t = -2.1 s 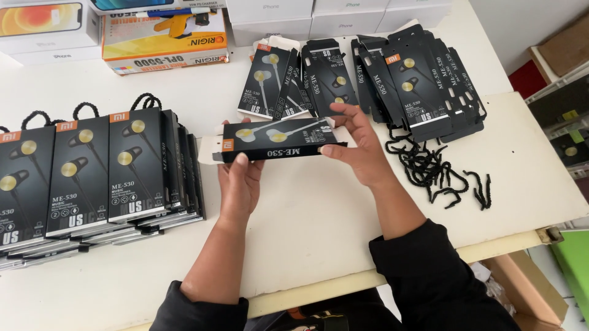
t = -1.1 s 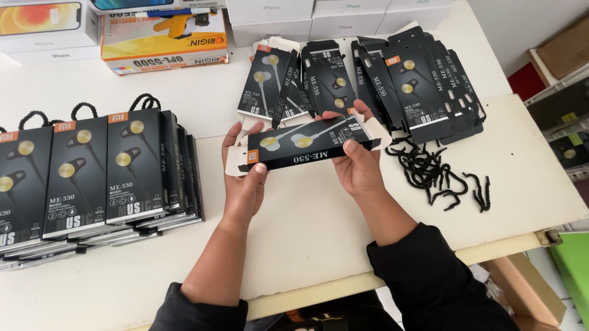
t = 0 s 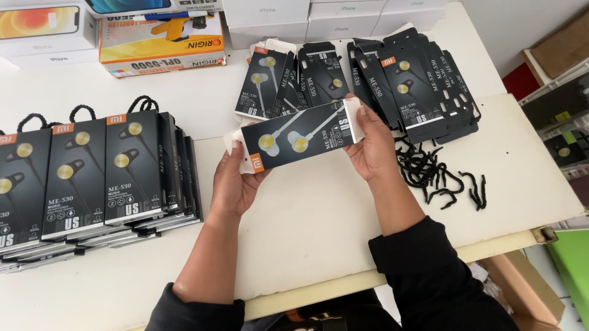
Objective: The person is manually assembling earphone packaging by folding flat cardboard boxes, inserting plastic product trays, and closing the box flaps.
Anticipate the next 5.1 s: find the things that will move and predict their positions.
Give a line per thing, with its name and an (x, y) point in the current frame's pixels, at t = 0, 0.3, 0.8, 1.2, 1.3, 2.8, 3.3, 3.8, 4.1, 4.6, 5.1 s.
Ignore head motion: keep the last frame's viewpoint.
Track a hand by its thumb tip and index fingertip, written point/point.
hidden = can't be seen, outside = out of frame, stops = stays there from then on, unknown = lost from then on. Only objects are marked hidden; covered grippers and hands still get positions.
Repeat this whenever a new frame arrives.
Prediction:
left hand: (234, 141)/(253, 135) (235, 140)/(240, 126) (241, 146)/(245, 135) (243, 142)/(243, 132) (256, 144)/(255, 127) (249, 143)/(254, 136) (274, 157)/(258, 129) (258, 147)/(244, 140) (250, 145)/(237, 141) (264, 148)/(245, 134) (260, 149)/(232, 126)
right hand: (361, 110)/(352, 97) (366, 106)/(358, 96) (356, 112)/(355, 103) (358, 112)/(355, 107) (358, 112)/(354, 108) (344, 127)/(354, 120) (357, 111)/(368, 109) (357, 108)/(363, 102) (351, 123)/(337, 117) (357, 125)/(353, 124) (354, 127)/(341, 137)

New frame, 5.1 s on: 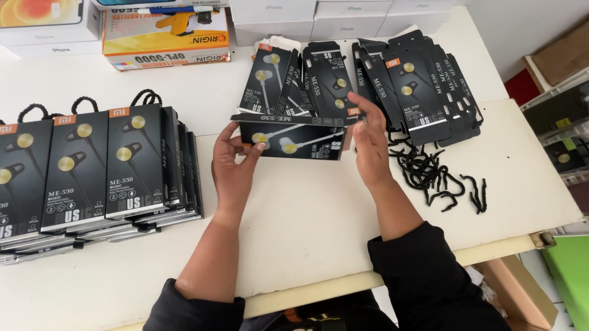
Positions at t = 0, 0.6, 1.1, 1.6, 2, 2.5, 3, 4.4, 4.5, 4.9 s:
left hand: (263, 146)/(235, 123) (261, 148)/(261, 136) (248, 140)/(229, 127) (249, 141)/(230, 126) (249, 144)/(217, 124) (239, 138)/(232, 122) (252, 141)/(249, 124) (279, 153)/(274, 140) (280, 153)/(277, 141) (283, 153)/(284, 140)
right hand: (359, 126)/(345, 137) (365, 111)/(359, 111) (363, 117)/(352, 104) (351, 123)/(347, 118) (356, 120)/(355, 122) (362, 121)/(350, 124) (310, 178)/(304, 153) (318, 143)/(316, 128) stops

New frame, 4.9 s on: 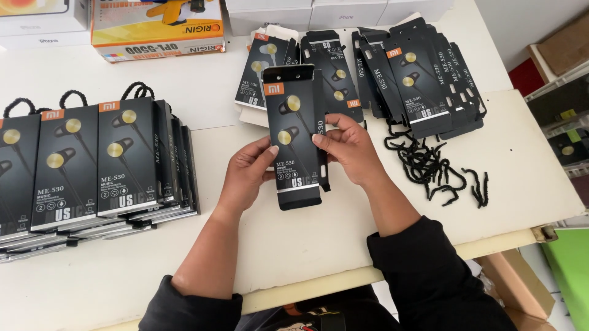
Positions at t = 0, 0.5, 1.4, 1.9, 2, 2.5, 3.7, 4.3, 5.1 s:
left hand: (280, 148)/(282, 135) (267, 141)/(262, 126) (258, 139)/(250, 123) (271, 144)/(259, 131) (267, 142)/(253, 126) (257, 138)/(251, 124) (252, 141)/(245, 120) (262, 144)/(256, 125) (273, 157)/(257, 121)
right hand: (313, 138)/(316, 123) (306, 154)/(308, 127) (301, 156)/(304, 141) (301, 151)/(297, 136) (303, 149)/(303, 131) (314, 145)/(309, 120) (310, 157)/(306, 137) (296, 180)/(286, 166) (311, 149)/(307, 139)

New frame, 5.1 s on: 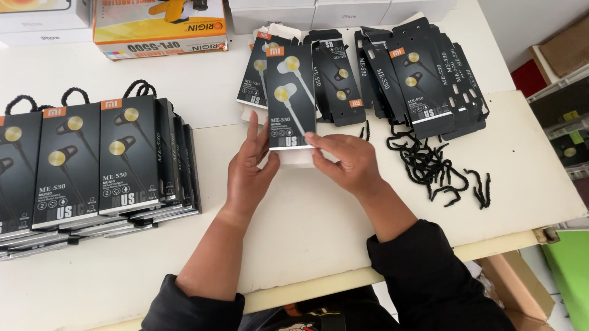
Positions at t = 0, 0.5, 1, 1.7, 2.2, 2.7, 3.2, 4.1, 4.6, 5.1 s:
left hand: (275, 156)/(259, 120) (273, 156)/(234, 109) (256, 136)/(231, 109) (252, 130)/(237, 109) (255, 131)/(235, 107) (260, 133)/(252, 113) (239, 126)/(232, 112) (249, 129)/(239, 111) (268, 140)/(248, 112) (264, 136)/(251, 113)
right hand: (313, 149)/(309, 139) (308, 147)/(304, 136) (306, 160)/(294, 130) (296, 169)/(295, 140) (303, 155)/(310, 121) (299, 152)/(309, 116) (302, 150)/(306, 122) (295, 159)/(303, 125) (295, 155)/(307, 121) (296, 158)/(295, 147)

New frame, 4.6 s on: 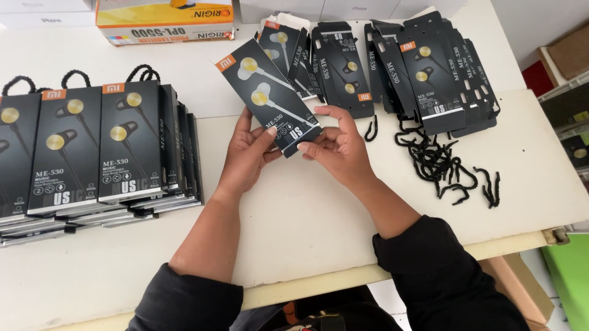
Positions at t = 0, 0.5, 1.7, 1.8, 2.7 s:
left hand: (275, 131)/(254, 102) (271, 126)/(257, 103) (279, 136)/(263, 106) (279, 136)/(263, 105) (284, 144)/(264, 103)
right hand: (302, 147)/(315, 112) (303, 149)/(303, 138) (301, 156)/(306, 130) (301, 155)/(306, 130) (292, 160)/(289, 148)

